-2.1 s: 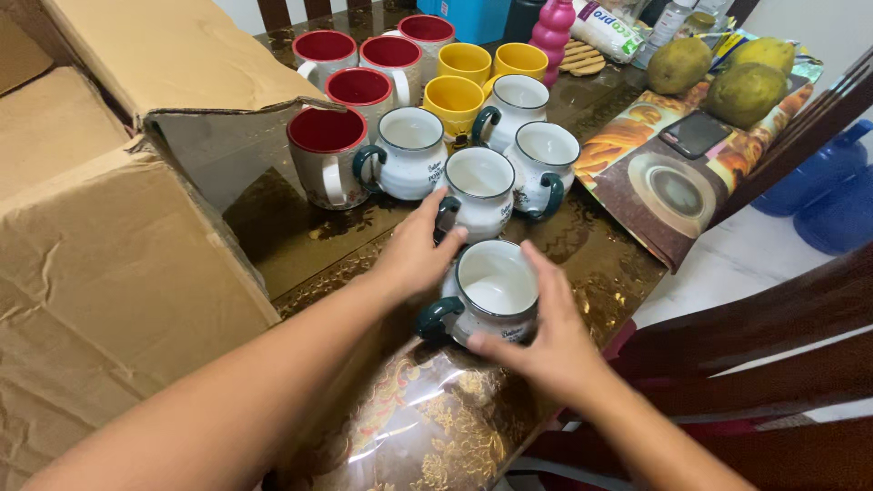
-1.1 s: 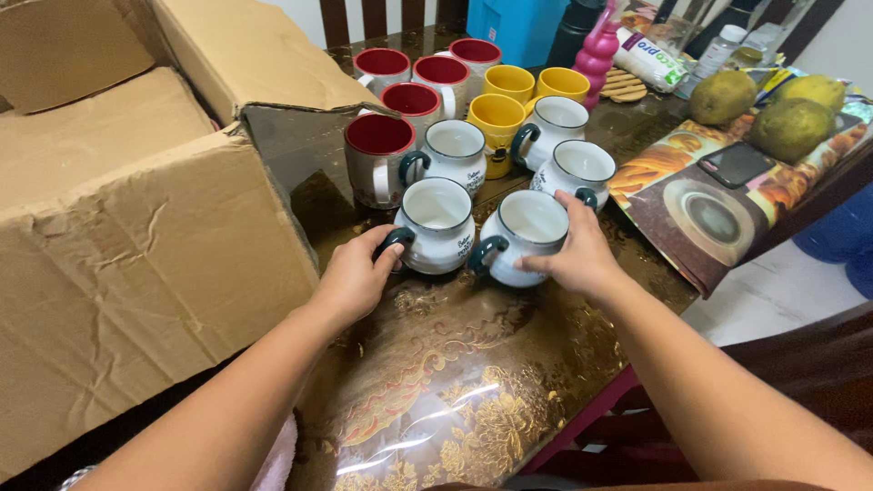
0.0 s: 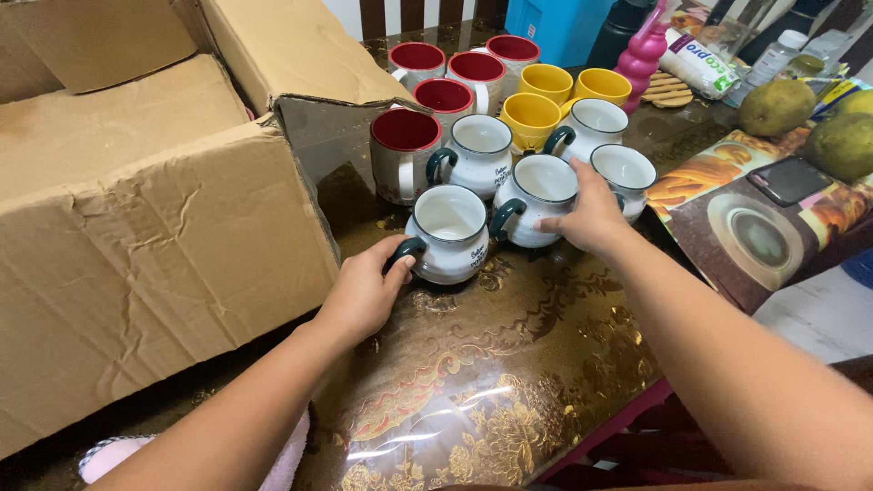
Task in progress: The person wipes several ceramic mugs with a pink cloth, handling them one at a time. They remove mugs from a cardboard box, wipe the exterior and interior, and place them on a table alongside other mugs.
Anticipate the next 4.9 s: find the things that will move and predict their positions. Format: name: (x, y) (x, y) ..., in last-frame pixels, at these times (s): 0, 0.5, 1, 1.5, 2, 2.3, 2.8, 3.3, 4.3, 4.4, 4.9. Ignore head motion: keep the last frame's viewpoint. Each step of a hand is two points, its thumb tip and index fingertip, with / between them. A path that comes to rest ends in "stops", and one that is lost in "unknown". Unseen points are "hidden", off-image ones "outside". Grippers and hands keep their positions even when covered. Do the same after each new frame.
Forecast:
white mug with green handle: (449, 235) (448, 236) (445, 236) (472, 251) (557, 275) (587, 263) (613, 242) (628, 234) (659, 227) (662, 226) (649, 232)
white mug with green handle: (537, 200) (553, 196) (553, 196) (553, 196) (553, 196) (553, 196) (553, 196) (553, 196) (553, 196) (553, 196) (602, 155)
white mug with green handle: (618, 181) (614, 189) (640, 186) (679, 145) (692, 141) (688, 152) (671, 154) (665, 156) (664, 139) (669, 138) (672, 126)
left hand: (411, 259)/(414, 243) (413, 260)/(415, 245) (408, 263)/(411, 250) (439, 285)/(443, 265) (535, 315)/(533, 288) (567, 300)/(564, 274) (596, 274)/(594, 252) (609, 263)/(605, 241) (618, 228)/(615, 216) (620, 227)/(612, 210) (596, 186)/(604, 177)
right hand: (539, 229)/(576, 159) (609, 198)/(596, 214) (652, 200)/(638, 216) (692, 166)/(680, 182) (709, 158)/(699, 172) (711, 166)/(698, 182) (696, 168)/(685, 183) (684, 176)/(676, 192) (687, 149)/(678, 169) (686, 155)/(680, 167) (672, 223)/(688, 217)

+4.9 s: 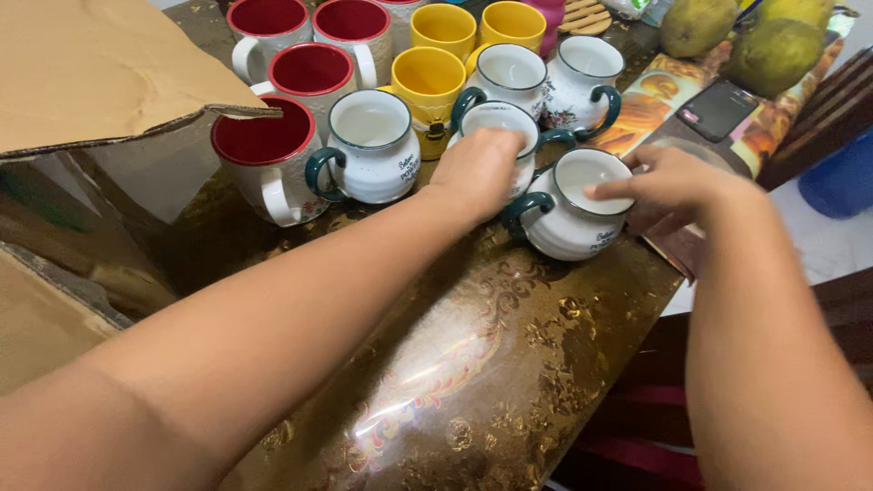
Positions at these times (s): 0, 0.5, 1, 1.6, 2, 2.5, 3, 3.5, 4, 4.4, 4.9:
white mug with green handle: (581, 205) (602, 228) (586, 200) (560, 172) (550, 157) (547, 157) (552, 151) (552, 151) hidden hidden hidden
white mug with green handle: (499, 145) (483, 166) (483, 171) (471, 181) (470, 184) (467, 184) (443, 215) stops
left hand: (509, 171)/(517, 156) (461, 176)/(474, 170) (511, 216)/(479, 189) (468, 208)/(460, 191) (473, 213)/(463, 197) (470, 218)/(466, 174) (398, 305)/(333, 215) outside unknown
right hand: (603, 197)/(622, 180) (635, 205)/(628, 179) (604, 174)/(597, 150) (577, 140)/(573, 114) (562, 128)/(558, 100) (559, 121)/(577, 101) (431, 232)/(452, 163) outside/(119, 393) outside unknown

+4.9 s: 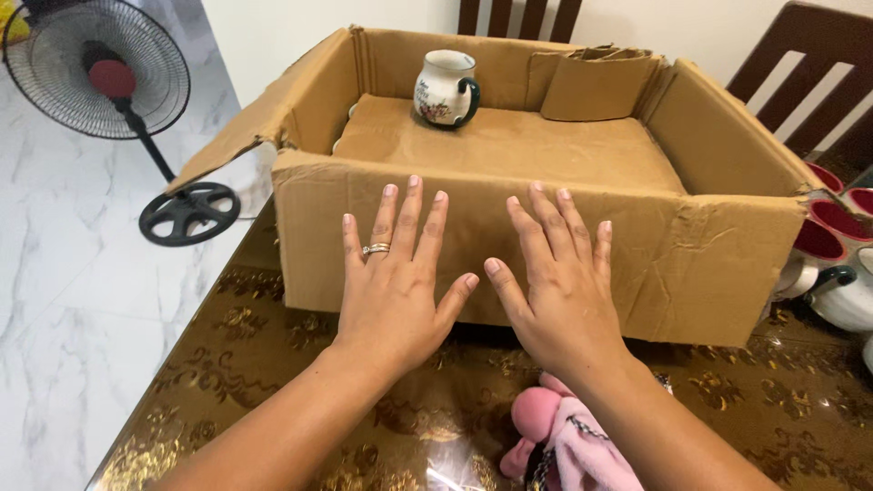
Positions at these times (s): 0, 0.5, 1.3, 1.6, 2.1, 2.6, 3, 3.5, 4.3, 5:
white mug with green handle: (445, 89) (445, 89) (445, 89) (445, 89) (444, 77) (446, 85) (461, 59) (491, 58) (521, 218) (482, 358)
left hand: (472, 279)/(438, 194) (493, 195)/(468, 118) (485, 127)/(466, 88) (487, 99)/(451, 87) (472, 81)/(459, 98) (448, 86)/(449, 97) (451, 55)/(453, 68) (452, 49)/(459, 81) (457, 233)/(471, 266) (441, 366)/(451, 390)
right hand: (489, 267)/(514, 202) (506, 180)/(529, 120) (493, 128)/(511, 96) (496, 132)/(515, 101) unknown

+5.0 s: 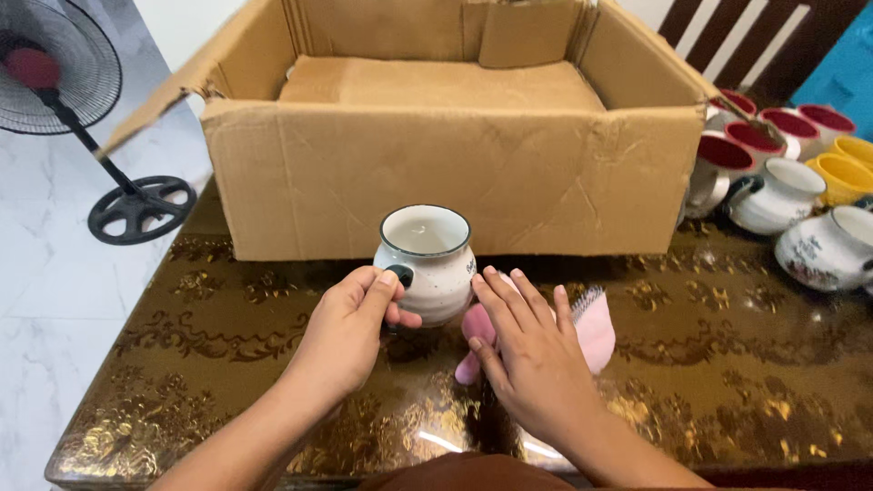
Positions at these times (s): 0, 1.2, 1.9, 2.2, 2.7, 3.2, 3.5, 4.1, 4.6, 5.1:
white mug with green handle: (426, 265) (492, 267) (500, 260) (493, 258) (521, 252) (510, 251) (503, 260) (534, 290) (503, 286) (504, 286)
pink cloth with checkered trim: (546, 334) (608, 289) (510, 288) (509, 290) (515, 296) (510, 290) (504, 291) (533, 325) (505, 298) (518, 320)
left hand: (389, 275)/(403, 298) (405, 237)/(417, 255) (442, 241)/(451, 261) (438, 244)/(452, 259) (447, 239)/(460, 262) (432, 238)/(446, 260) (432, 248)/(448, 267) (442, 262)/(446, 290) (427, 265)/(437, 287) (431, 259)/(435, 286)
right hand: (474, 341)/(480, 278) (640, 221)/(618, 211) (552, 257)/(543, 217) (511, 284)/(530, 224) (553, 216)/(552, 219) (531, 226)/(545, 210) (506, 270)/(544, 226) (562, 249)/(538, 264) (528, 274)/(538, 247) (553, 235)/(537, 239)

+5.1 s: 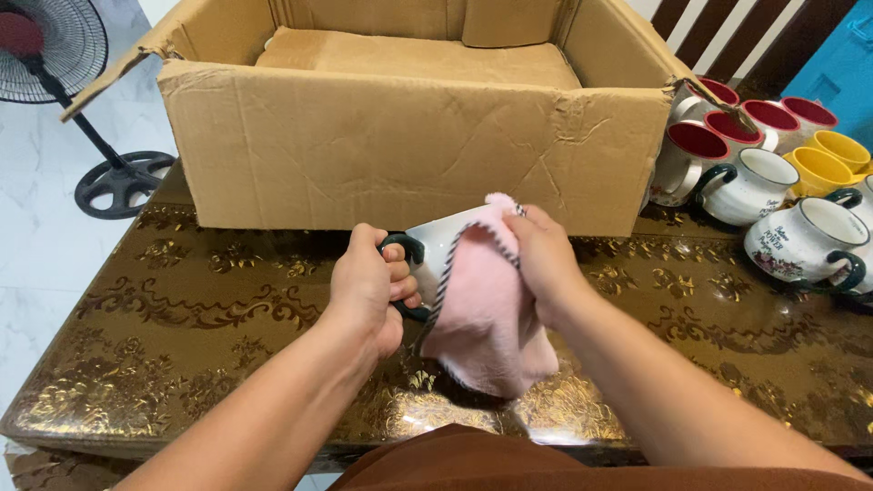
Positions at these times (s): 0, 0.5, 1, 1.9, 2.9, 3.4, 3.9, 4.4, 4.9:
white mug with green handle: (442, 256) (445, 252) (440, 248) (494, 248) (491, 231) (474, 224) (462, 220) (454, 212) (475, 228)
pink cloth with checkered trim: (484, 303) (489, 307) (459, 289) (542, 334) (528, 314) (524, 297) (497, 274) (508, 285) (539, 296)
left hand: (382, 233)/(382, 259) (377, 233)/(375, 257) (381, 231)/(386, 254) (404, 213)/(380, 231) (517, 207)/(440, 194) (495, 196)/(447, 195) (480, 206)/(434, 197) (473, 197)/(430, 187) (486, 204)/(456, 187)
right hand: (509, 213)/(495, 217) (511, 212)/(493, 224) (467, 235)/(487, 209) (520, 218)/(476, 233) (546, 200)/(503, 205) (537, 186)/(502, 199) (531, 189)/(498, 195) (512, 185)/(494, 173) (542, 182)/(508, 193)

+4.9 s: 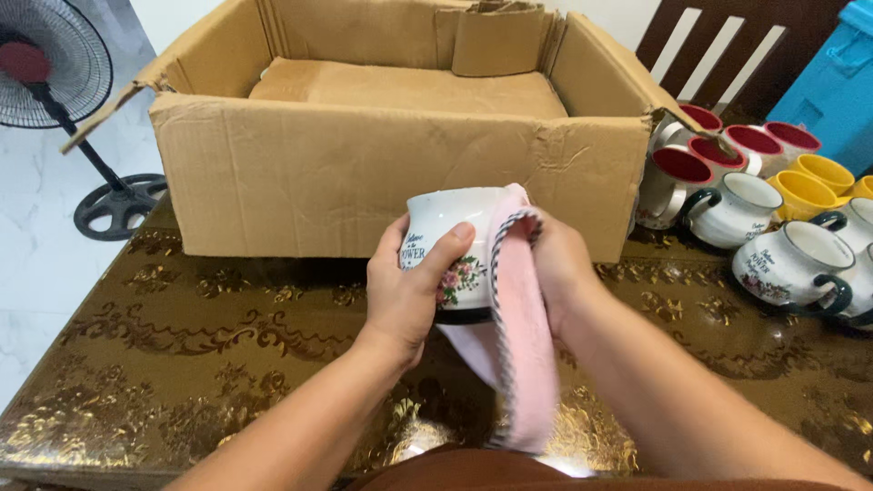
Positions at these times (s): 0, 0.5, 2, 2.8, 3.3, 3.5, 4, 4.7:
white mug with green handle: (453, 254) (427, 239) (395, 243) (399, 236) (422, 259) (437, 261) (410, 233) (423, 261)
pink cloth with checkered trim: (518, 321) (472, 303) (430, 271) (439, 269) (496, 305) (519, 326) (456, 305) (491, 315)
left hand: (460, 232)/(436, 212) (438, 236)/(415, 218) (415, 238)/(389, 210) (414, 233)/(389, 208) (409, 233)/(406, 210) (416, 234)/(414, 212) (420, 226)/(399, 209) (423, 235)/(409, 228)
right hand: (520, 208)/(488, 218) (497, 197)/(469, 200) (427, 248)/(449, 194) (438, 247)/(453, 212) (495, 198)/(457, 202) (488, 207)/(457, 212) (459, 230)/(448, 212) (486, 218)/(457, 228)

